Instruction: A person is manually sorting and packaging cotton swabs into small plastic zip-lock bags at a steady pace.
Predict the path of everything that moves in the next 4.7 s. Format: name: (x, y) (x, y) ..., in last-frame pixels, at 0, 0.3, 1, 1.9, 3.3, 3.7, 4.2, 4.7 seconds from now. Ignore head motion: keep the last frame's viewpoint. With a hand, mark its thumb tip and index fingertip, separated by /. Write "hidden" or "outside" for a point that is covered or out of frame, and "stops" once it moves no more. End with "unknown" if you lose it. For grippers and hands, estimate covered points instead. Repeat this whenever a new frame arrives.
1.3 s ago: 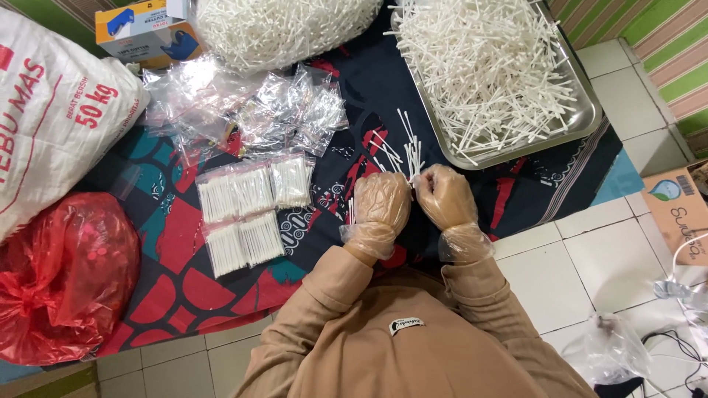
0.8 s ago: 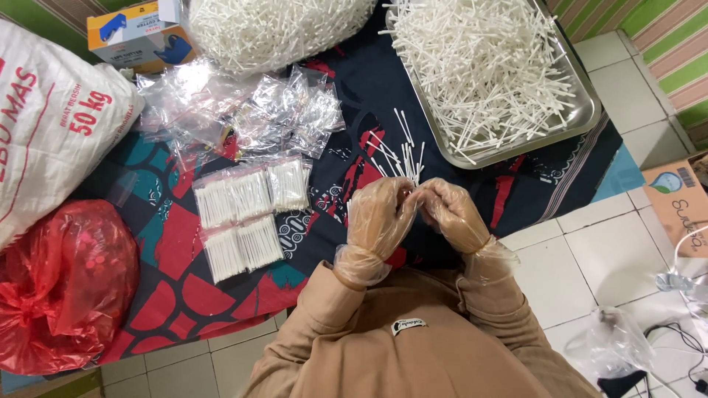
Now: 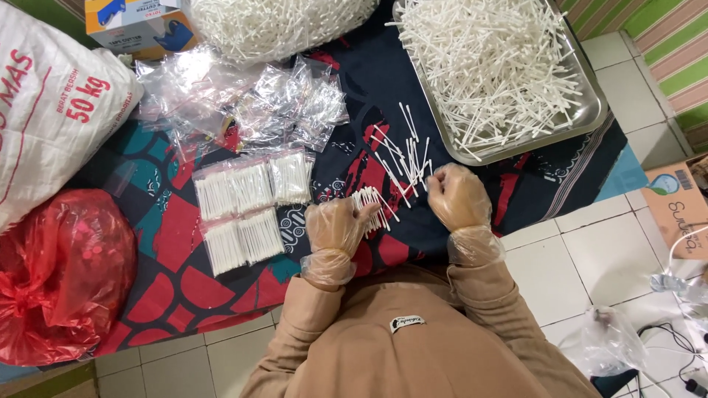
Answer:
small clear zip-lock bag: hidden hidden hidden hidden (323, 102) (326, 105) (322, 107) (313, 118)
left hand: (379, 207)/(349, 223) (404, 207)/(379, 218) (387, 210)/(385, 215) (352, 208)/(348, 217) (324, 152)/(315, 136) (324, 149)/(319, 137) (342, 158)/(324, 136) (348, 144)/(303, 108)
right hand: (429, 181)/(437, 183) (436, 181)/(446, 183) (387, 218)/(386, 219) (388, 208)/(386, 198) (326, 134)/(325, 112) (325, 134)/(325, 120) (330, 130)/(332, 127) (319, 144)/(333, 140)

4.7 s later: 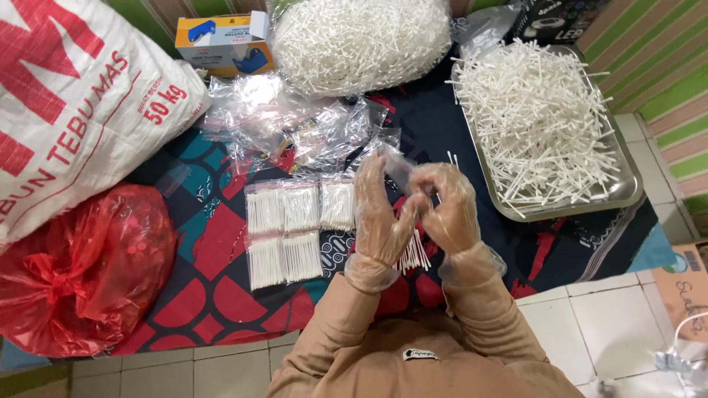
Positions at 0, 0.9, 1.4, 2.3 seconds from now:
small clear zip-lock bag: (396, 168) (420, 272) stops
left hand: (423, 197)/(386, 156) (443, 289)/(430, 253) (431, 289)/(443, 263) (442, 296)/(427, 277)
right hand: (404, 193)/(409, 190) (428, 291)/(426, 285) (411, 294)/(422, 288) (414, 292)/(416, 281)

